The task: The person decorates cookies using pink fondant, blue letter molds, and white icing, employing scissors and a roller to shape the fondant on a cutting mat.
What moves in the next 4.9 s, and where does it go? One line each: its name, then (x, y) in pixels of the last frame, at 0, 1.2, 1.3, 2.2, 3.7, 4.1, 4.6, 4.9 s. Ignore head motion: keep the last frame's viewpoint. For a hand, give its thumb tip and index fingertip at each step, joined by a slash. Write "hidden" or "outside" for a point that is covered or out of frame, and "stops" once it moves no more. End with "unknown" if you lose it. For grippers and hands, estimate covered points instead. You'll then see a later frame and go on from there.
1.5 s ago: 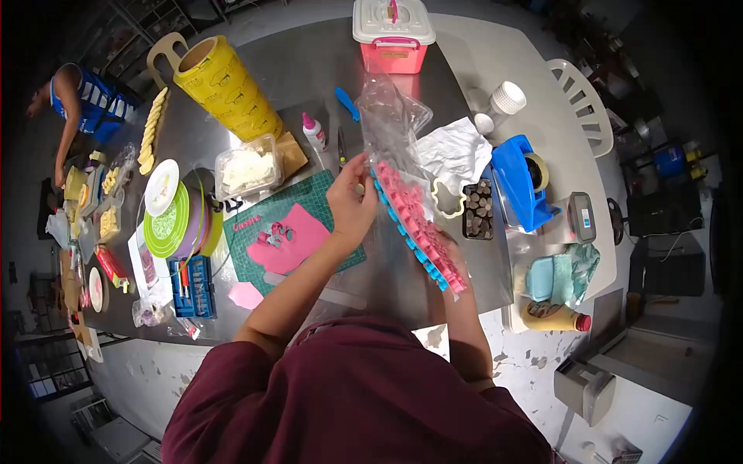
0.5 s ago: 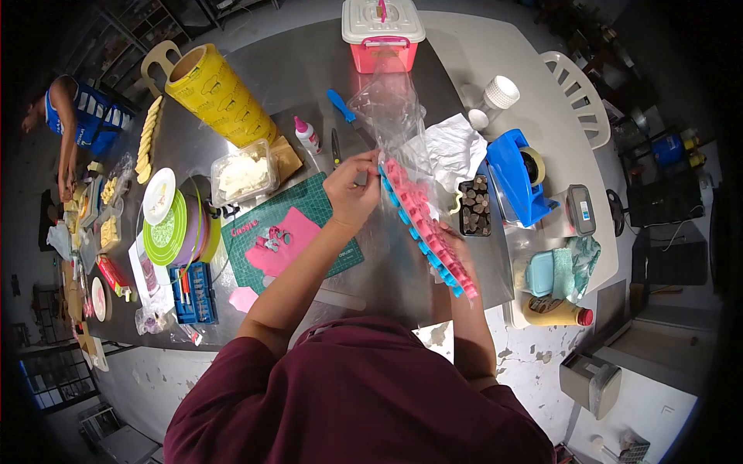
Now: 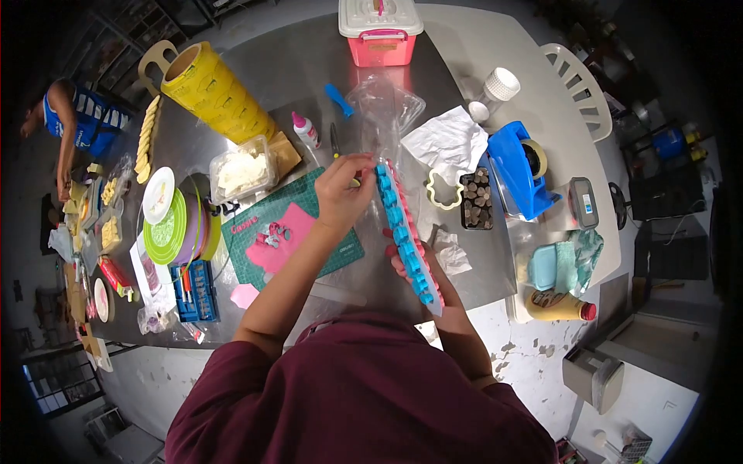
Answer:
white sheet with blue and pink letter molds: (406, 234) (418, 264) (419, 263) (421, 257) (414, 262) stops
clear plastic bag: (381, 130) (381, 164) (386, 164) (378, 160) (382, 169) stops
left hand: (369, 168)/(370, 163) (414, 212)/(426, 210) (414, 210)/(426, 208) (412, 215)/(422, 213) (373, 240)/(370, 235) (383, 227)/(372, 223) (384, 233)/(377, 232) (384, 233)/(378, 231)
right hand: (402, 238)/(389, 237) (450, 240)/(451, 231) (446, 225)/(447, 219) (443, 209)/(446, 209) (449, 230)/(450, 229) (448, 229)/(450, 228) (438, 229)/(447, 223) (418, 225)/(418, 219)

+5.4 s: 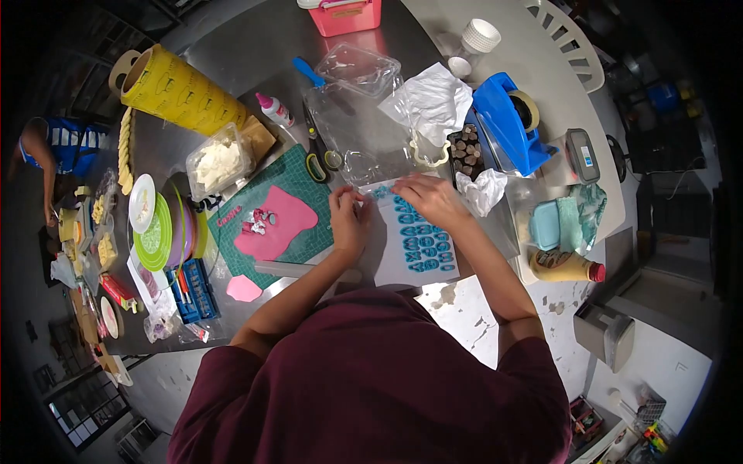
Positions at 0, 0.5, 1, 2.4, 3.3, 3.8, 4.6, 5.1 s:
white sheet with blue and pink letter molds: (409, 232) (409, 230) (408, 232) (409, 223) (403, 238) (406, 235) (403, 205) (396, 126)
clear plastic bag: (362, 137) (364, 145) (368, 150) (375, 156) (381, 166) (383, 168) (386, 165) (389, 112)
left hand: (369, 203)/(359, 200) (368, 212)/(360, 211) (364, 220)/(357, 218) (364, 217)/(359, 215) (364, 224)/(359, 224) (364, 228)/(359, 229) (362, 209)/(358, 210) (332, 158)/(327, 140)
right hand: (408, 196)/(399, 189) (425, 201)/(445, 170) (443, 211)/(449, 189) (451, 206)/(447, 205) (434, 253)/(440, 245) (447, 243)/(449, 241) (445, 232)/(466, 191) (462, 66)/(472, 97)

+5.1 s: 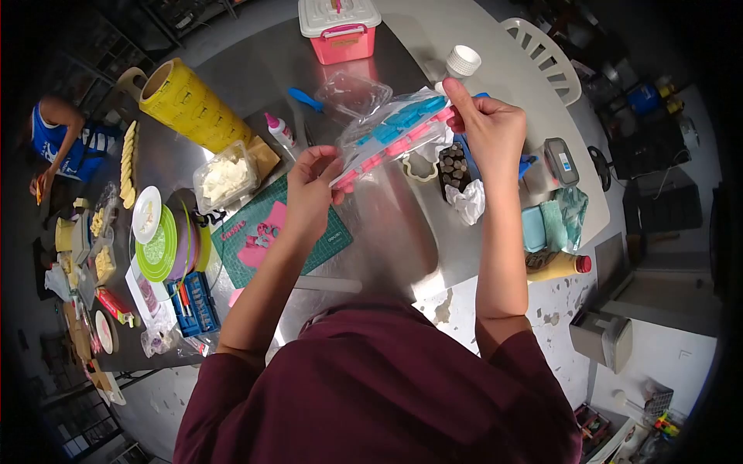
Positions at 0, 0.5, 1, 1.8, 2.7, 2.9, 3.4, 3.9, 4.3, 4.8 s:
white sheet with blue and pink letter molds: (395, 137) (384, 144) (381, 146) (384, 160) (367, 171) (369, 168) (370, 182) (372, 207) (368, 189) (368, 240)
clear plastic bag: (389, 125) (391, 134) (388, 130) (400, 131) (394, 149) (392, 149) (379, 166) (378, 171) (364, 163) (369, 249)
left hand: (339, 166)/(335, 152) (331, 159)/(333, 144) (365, 178)/(336, 144) (377, 132)/(361, 117) (376, 147)/(355, 132) (378, 146)/(357, 137) (351, 188)/(342, 167) (326, 186)/(319, 171) (307, 152)/(312, 155) (328, 278)/(331, 287)
right hand: (446, 85)/(455, 111) (448, 94)/(458, 103) (434, 91)/(440, 94) (451, 145)/(441, 137) (431, 172)/(430, 158) (426, 165)/(437, 146) (461, 160)/(448, 85) (449, 148)/(435, 151) (460, 142)/(448, 140) (420, 263)/(418, 263)

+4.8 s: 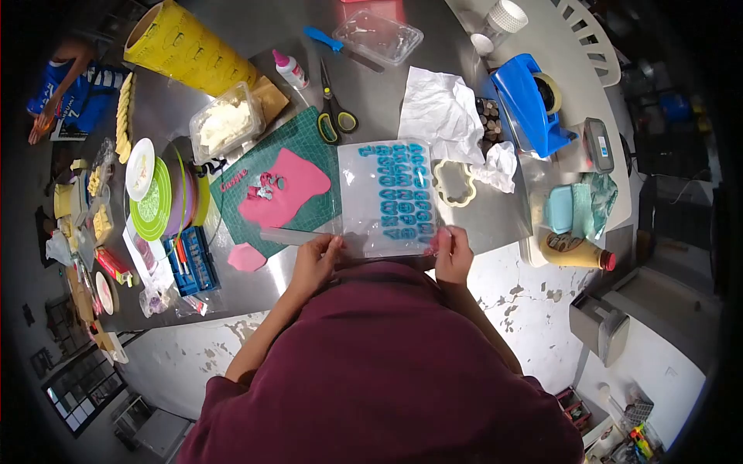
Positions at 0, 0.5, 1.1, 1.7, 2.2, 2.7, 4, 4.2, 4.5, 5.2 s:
white sheet with blue and pink letter molds: (387, 198) (384, 195) (388, 164) outside (271, 6) (277, 12) stops
clear plastic bag: (387, 209) (384, 205) (387, 175) outside (273, 5) (280, 13) stops
clear plastic container lid: (378, 37) (378, 37) (378, 37) (378, 37) (378, 37) (378, 37) (364, 24) (357, 24) (348, 26) (223, 123)
left hand: (339, 240)/(341, 248) (353, 225)/(335, 210) (335, 198)/(345, 193) outside (270, 10)/(267, 5) outside (218, 182)/(216, 172) (214, 180)/(214, 171) (208, 182)/(208, 173) (185, 169)/(202, 154)
right hand: (443, 232)/(440, 230) (425, 209)/(437, 206) (446, 179)/(435, 177) (450, 72)/(432, 69) (435, 138)/(428, 132) (432, 38)/(433, 39) (416, 17)/(414, 20) (406, 18)/(403, 22) (388, 27)/(383, 30) (255, 132)/(251, 129)

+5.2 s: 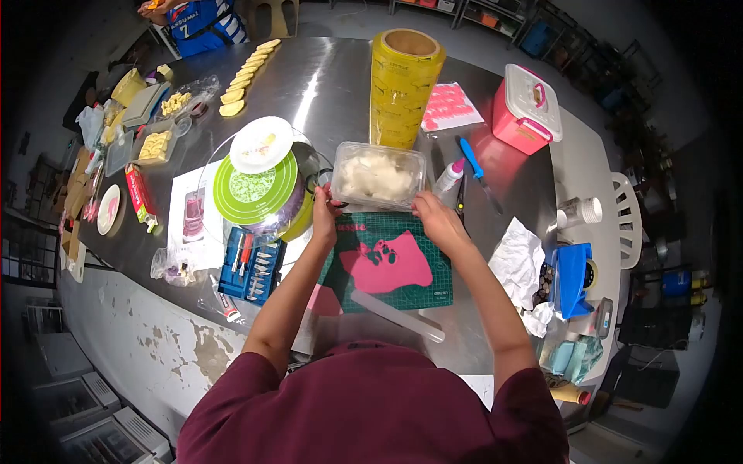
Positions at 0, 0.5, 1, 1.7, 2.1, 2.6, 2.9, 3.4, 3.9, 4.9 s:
clear plastic container lid: (378, 175) (374, 173) (388, 185) (392, 190) (387, 182) (386, 173) (387, 183) (430, 293) (469, 339) (331, 81)
clear tub of white icing: (377, 180) (374, 176) (388, 188) (392, 193) (387, 184) (386, 177) (387, 186) (430, 295) (469, 341) (334, 83)
left hand: (318, 186)/(334, 182) (330, 181)/(335, 184) (341, 201)/(343, 200) (349, 206)/(354, 182) (355, 177)/(363, 180) (353, 168)/(362, 171) (352, 179)/(359, 179) (404, 292)/(398, 265) (457, 333)/(450, 303) (328, 77)/(331, 82)
right hand: (420, 213)/(419, 208) (406, 196)/(415, 187) (421, 211)/(421, 206) (424, 217)/(424, 207) (421, 206)/(415, 186) (416, 176)/(407, 181) (429, 172)/(409, 175) (475, 275)/(464, 260) (473, 326)/(470, 310) (500, 267)/(499, 266)

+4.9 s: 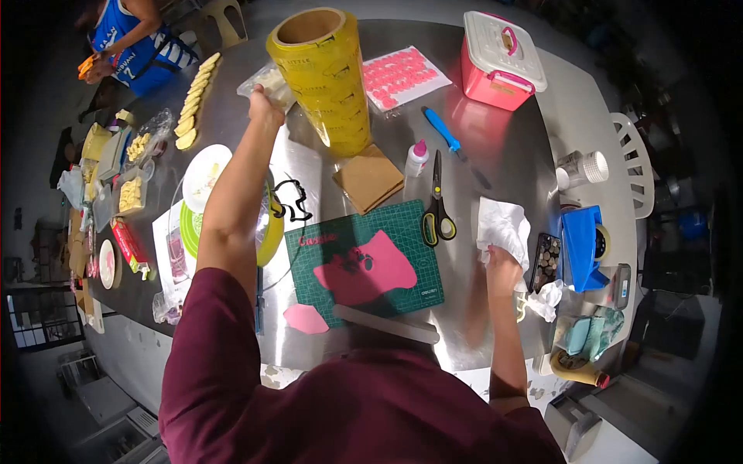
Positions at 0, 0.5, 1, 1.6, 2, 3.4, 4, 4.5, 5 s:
clear plastic container lid: (267, 86) (283, 96) (288, 102) stops
clear tub of white icing: (268, 88) (284, 98) (290, 104) stops
small crumpled white tissue: (546, 299) (546, 299) (546, 299) (546, 299) (546, 299) (534, 345) (530, 343) (534, 345) (540, 315)
left hand: (261, 84)/(268, 86) (290, 91)/(299, 91) (328, 211)/(295, 184) (392, 343)/(412, 321) (474, 292)/(490, 275) (529, 357)/(535, 348) (525, 350)/(531, 343) (530, 355)/(535, 344) (511, 354)/(515, 342)
right hand: (495, 252)/(493, 251) (486, 255)/(488, 242) (439, 292)/(434, 279) (508, 315)/(478, 303) (491, 258)/(493, 247) (533, 349)/(540, 342) (529, 352)/(534, 349) (536, 353)/(541, 351) (550, 329)/(555, 322)

